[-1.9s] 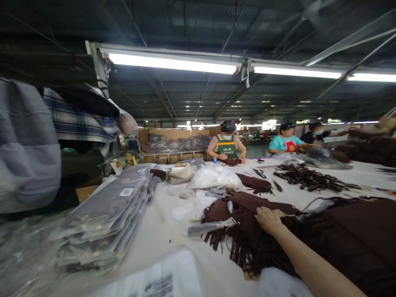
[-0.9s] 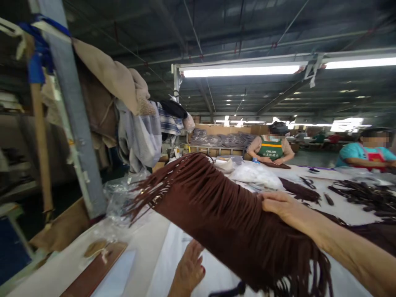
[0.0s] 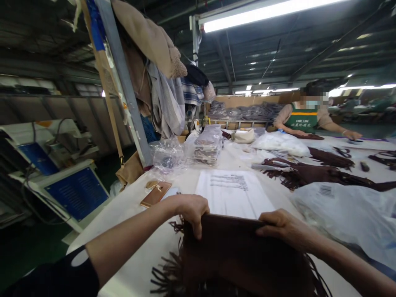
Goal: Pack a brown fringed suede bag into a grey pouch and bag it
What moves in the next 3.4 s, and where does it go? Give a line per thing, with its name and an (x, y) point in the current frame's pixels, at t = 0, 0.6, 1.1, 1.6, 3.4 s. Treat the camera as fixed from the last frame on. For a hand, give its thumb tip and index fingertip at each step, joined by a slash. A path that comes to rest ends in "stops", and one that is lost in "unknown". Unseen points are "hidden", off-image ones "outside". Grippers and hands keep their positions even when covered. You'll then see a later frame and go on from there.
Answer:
brown fringed suede bag: (238, 257) (255, 246) (251, 250) (283, 242) (231, 243)
left hand: (199, 241)/(204, 229) (230, 239)/(226, 217) (220, 225)/(221, 218) (225, 234)/(235, 233) (194, 226)/(207, 215)
right hand: (255, 230)/(268, 234) (277, 234)/(286, 244) (292, 255)/(284, 243) (284, 197)/(281, 195) (264, 267)/(252, 245)

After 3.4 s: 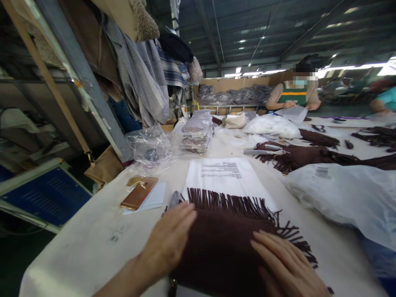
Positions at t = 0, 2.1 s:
left hand: (181, 231)/(195, 217) (195, 264)/(209, 251)

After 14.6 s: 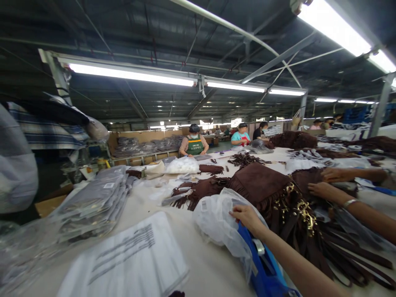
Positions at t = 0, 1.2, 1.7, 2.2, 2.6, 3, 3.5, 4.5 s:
small translucent grey pouch: hidden (235, 214) outside outside outside outside outside outside
right hand: (227, 212)/(230, 216) (245, 227)/(240, 225) unknown

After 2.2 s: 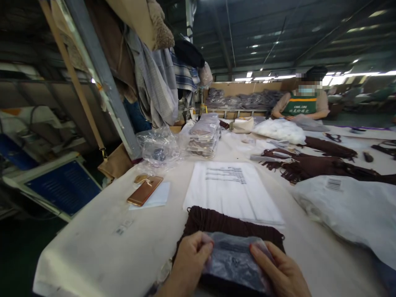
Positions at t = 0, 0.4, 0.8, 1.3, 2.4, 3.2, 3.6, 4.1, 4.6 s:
small translucent grey pouch: (234, 260) (235, 239) (227, 241) (226, 239) (228, 239) (233, 240) stops
left hand: (212, 244)/(211, 253) (229, 248)/(233, 233) (233, 258)/(234, 240) outside (146, 248)/(140, 268) (199, 250)/(205, 245) outside outside (143, 286)/(148, 275)
right hand: (253, 248)/(249, 253) (250, 239)/(253, 232) (245, 255)/(238, 231) (234, 255)/(225, 232) (230, 252)/(227, 233) (227, 256)/(224, 235) (225, 257)/(223, 235) (220, 289)/(221, 236) (226, 270)/(219, 242)

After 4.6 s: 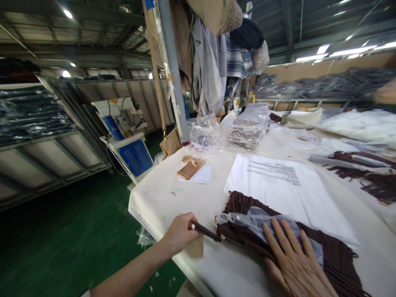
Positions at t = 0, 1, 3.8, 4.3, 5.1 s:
small translucent grey pouch: (280, 233) (282, 231) (282, 228) (273, 221) (273, 221)
left hand: (194, 235)/(197, 229) (227, 236)/(225, 224) (256, 224)/(265, 221) (256, 191)/(260, 190) (262, 179)/(261, 183)
right hand: (270, 255)/(265, 228) (260, 257)/(263, 227) (321, 216)/(315, 213) (285, 213)/(280, 198) (295, 188)/(297, 200)

